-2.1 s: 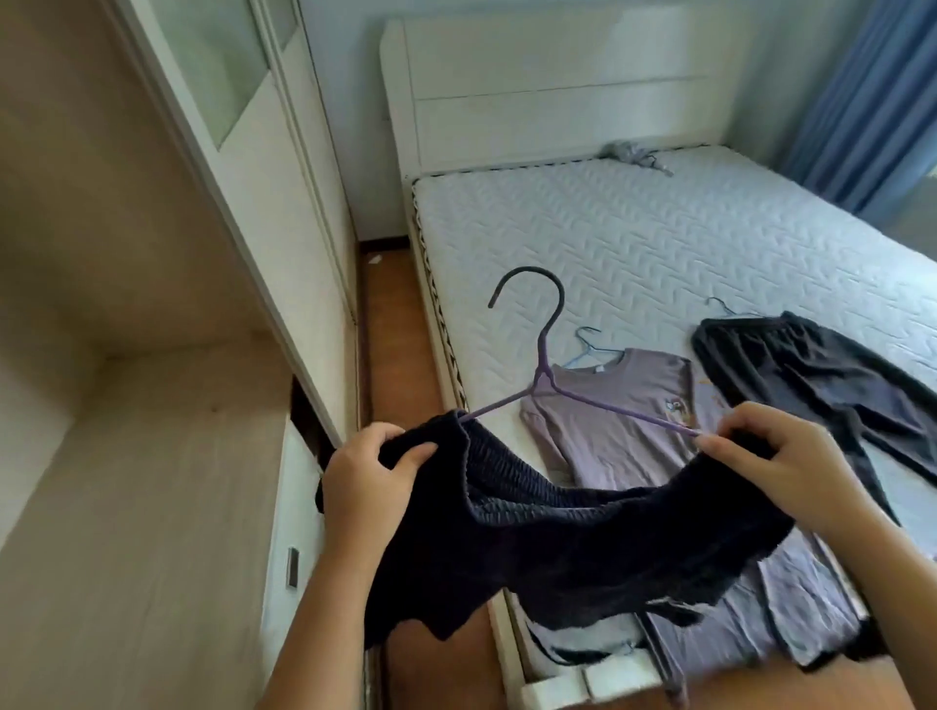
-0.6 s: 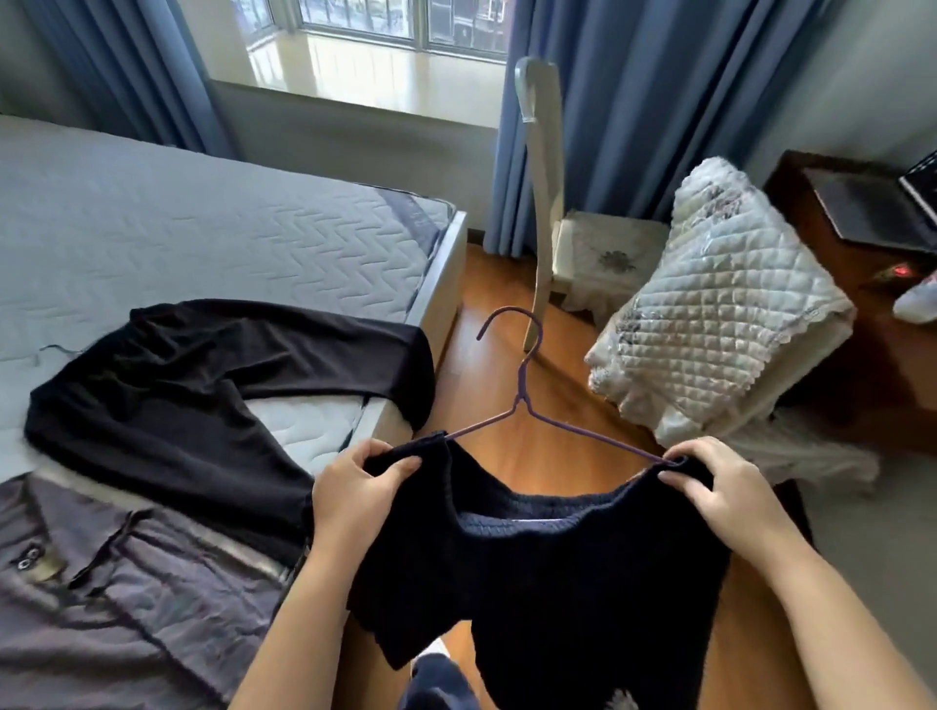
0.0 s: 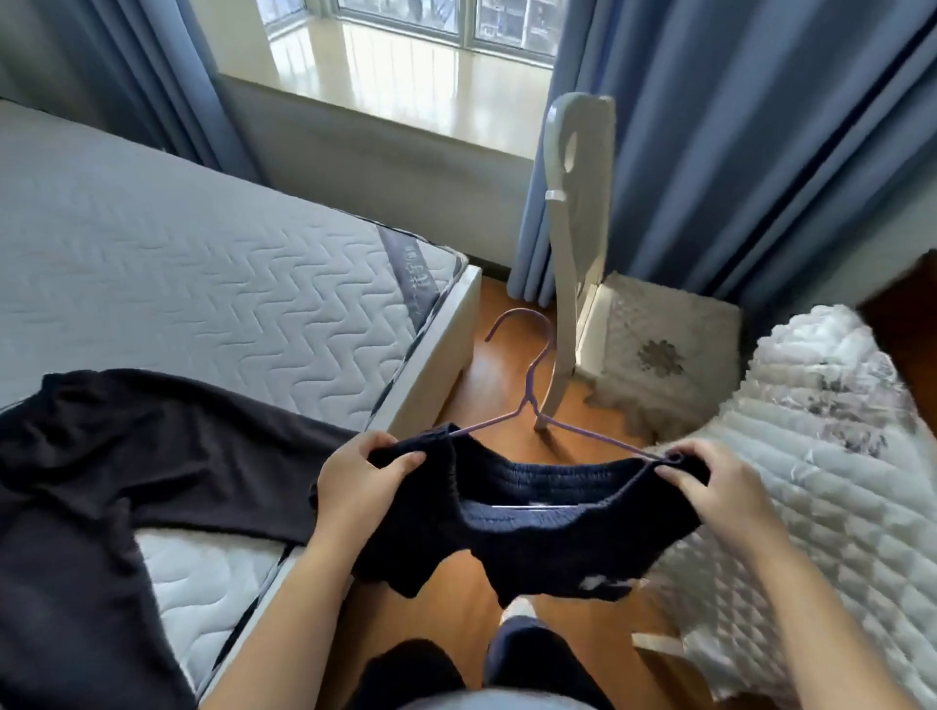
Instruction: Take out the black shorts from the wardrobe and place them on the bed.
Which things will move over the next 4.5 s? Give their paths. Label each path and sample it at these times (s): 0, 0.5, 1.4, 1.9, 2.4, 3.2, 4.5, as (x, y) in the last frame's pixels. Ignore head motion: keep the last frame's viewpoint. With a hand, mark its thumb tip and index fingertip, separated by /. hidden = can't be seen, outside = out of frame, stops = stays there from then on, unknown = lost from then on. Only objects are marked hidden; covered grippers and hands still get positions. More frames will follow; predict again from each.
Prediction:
dark navy shorts on a purple hanger: (520, 552) (394, 363) (321, 308) (296, 339) (291, 341) (296, 329) (296, 329)
left hand: (422, 452)/(411, 453) (312, 309)/(301, 311) (193, 289)/(190, 304) (165, 331)/(165, 339) (167, 342)/(167, 350) (230, 350)/(232, 357) (600, 697)/(592, 687)
right hand: (658, 470)/(658, 460) (477, 269)/(476, 262) (288, 218)/(294, 218) (246, 255)/(252, 257) (246, 269)/(251, 270) (341, 263)/(339, 264) (425, 428)/(430, 435)

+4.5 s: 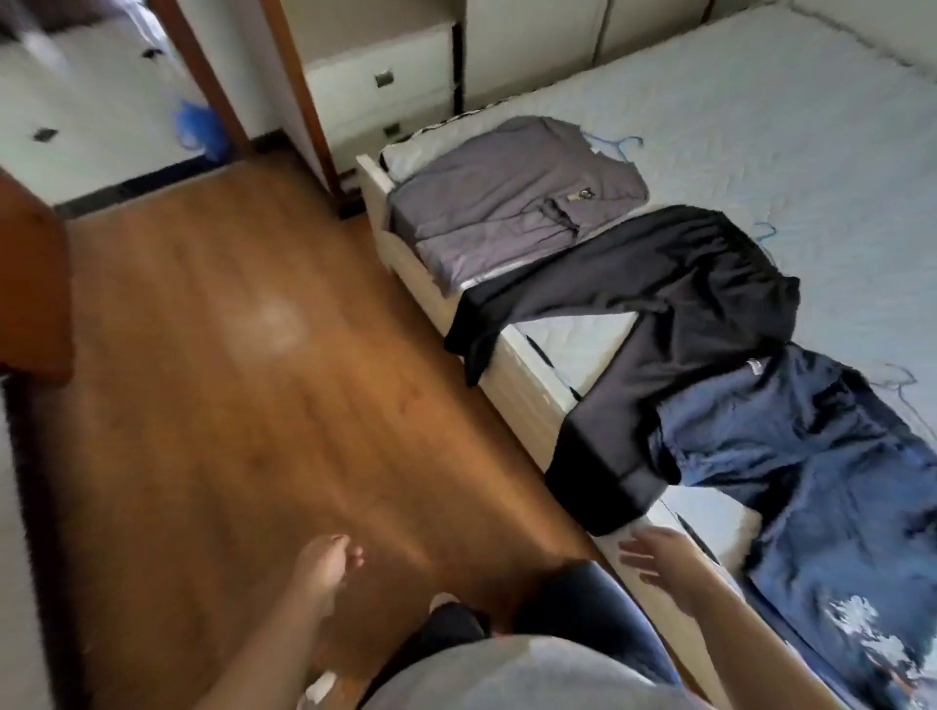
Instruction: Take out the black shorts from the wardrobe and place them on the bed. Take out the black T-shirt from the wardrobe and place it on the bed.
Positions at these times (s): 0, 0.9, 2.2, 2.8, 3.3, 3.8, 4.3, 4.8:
left hand: (344, 543)/(354, 542) (256, 271)/(266, 277) outside outside outside outside outside outside
right hand: (639, 535)/(628, 535) (460, 277)/(452, 276) outside outside outside outside outside outside

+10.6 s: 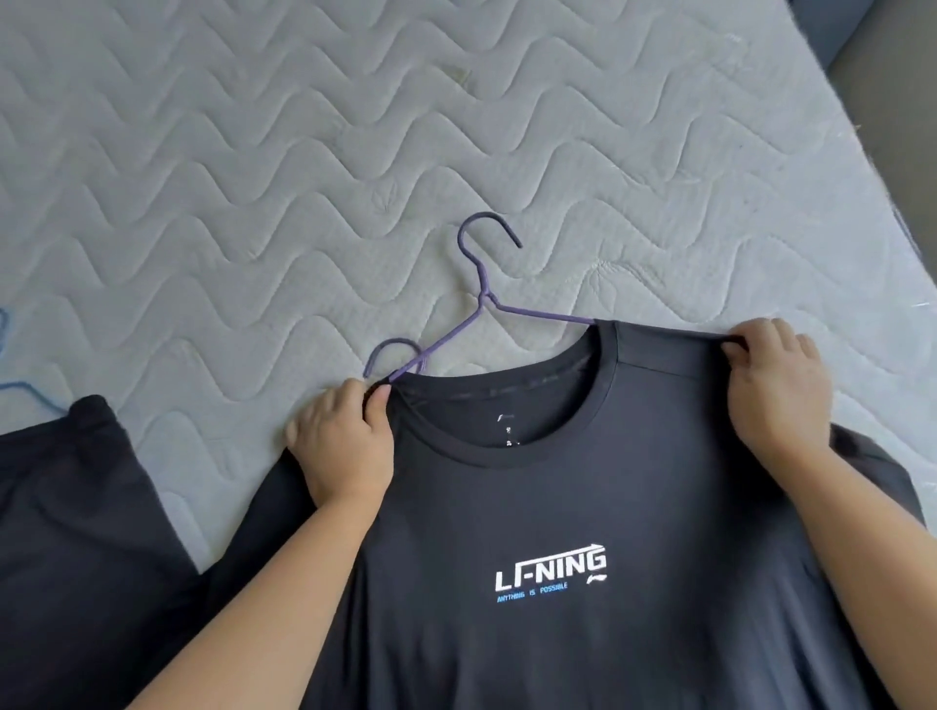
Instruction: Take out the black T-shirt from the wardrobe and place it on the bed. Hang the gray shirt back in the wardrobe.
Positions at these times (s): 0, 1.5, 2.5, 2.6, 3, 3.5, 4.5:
black Li-Ning T-shirt on a purple hanger: (564, 615) outside outside outside hidden hidden hidden

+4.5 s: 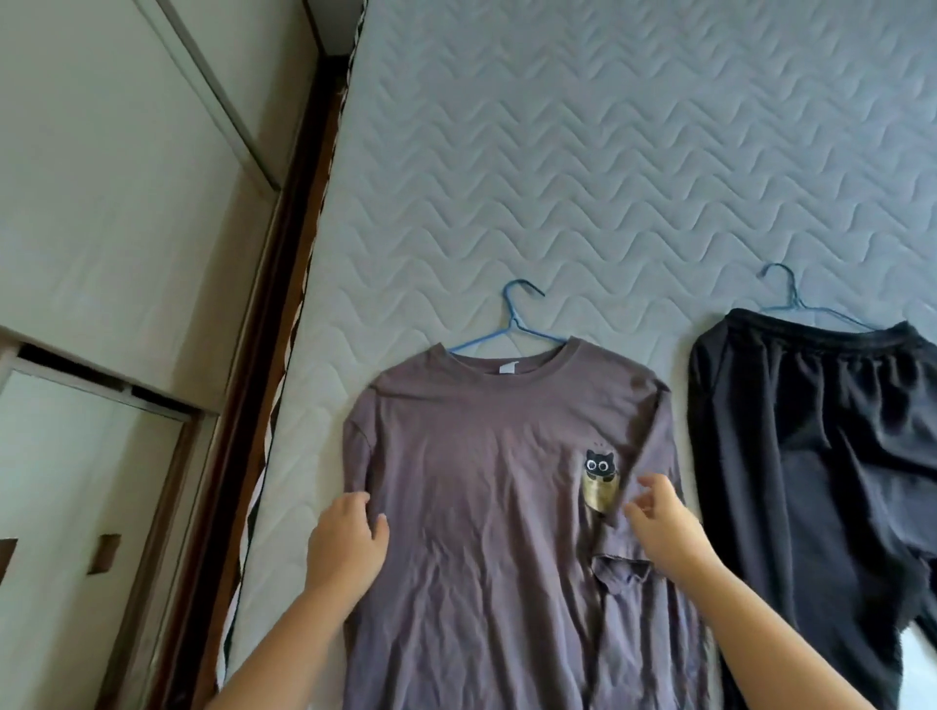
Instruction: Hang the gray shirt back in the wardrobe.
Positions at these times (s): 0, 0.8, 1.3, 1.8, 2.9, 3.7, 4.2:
gray shirt with cat print on a blue hanger: (512, 534) (518, 496) (524, 549) outside hidden hidden hidden
left hand: (380, 506)/(365, 488) (417, 437)/(396, 416) (385, 437)/(364, 426) (203, 489)/(218, 492) unknown
right hand: (624, 499)/(631, 478) (587, 364)/(599, 360) (621, 431)/(631, 425) (823, 474)/(886, 485) unknown

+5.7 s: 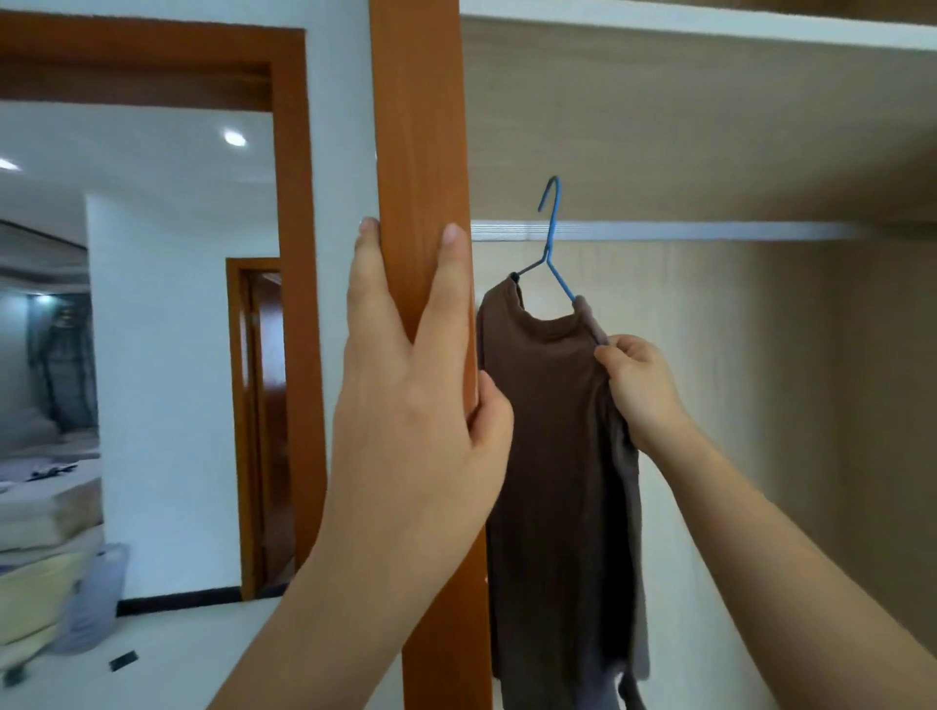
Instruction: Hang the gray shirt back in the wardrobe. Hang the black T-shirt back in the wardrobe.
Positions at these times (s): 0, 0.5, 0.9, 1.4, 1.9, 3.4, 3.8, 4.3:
gray shirt with cat print on a blue hanger: (564, 490) (540, 507) (558, 540) (578, 642) outside hidden hidden hidden
right hand: (599, 351)/(589, 363) (567, 360)/(564, 372) (563, 371)/(554, 375) (626, 621)/(627, 644) unknown

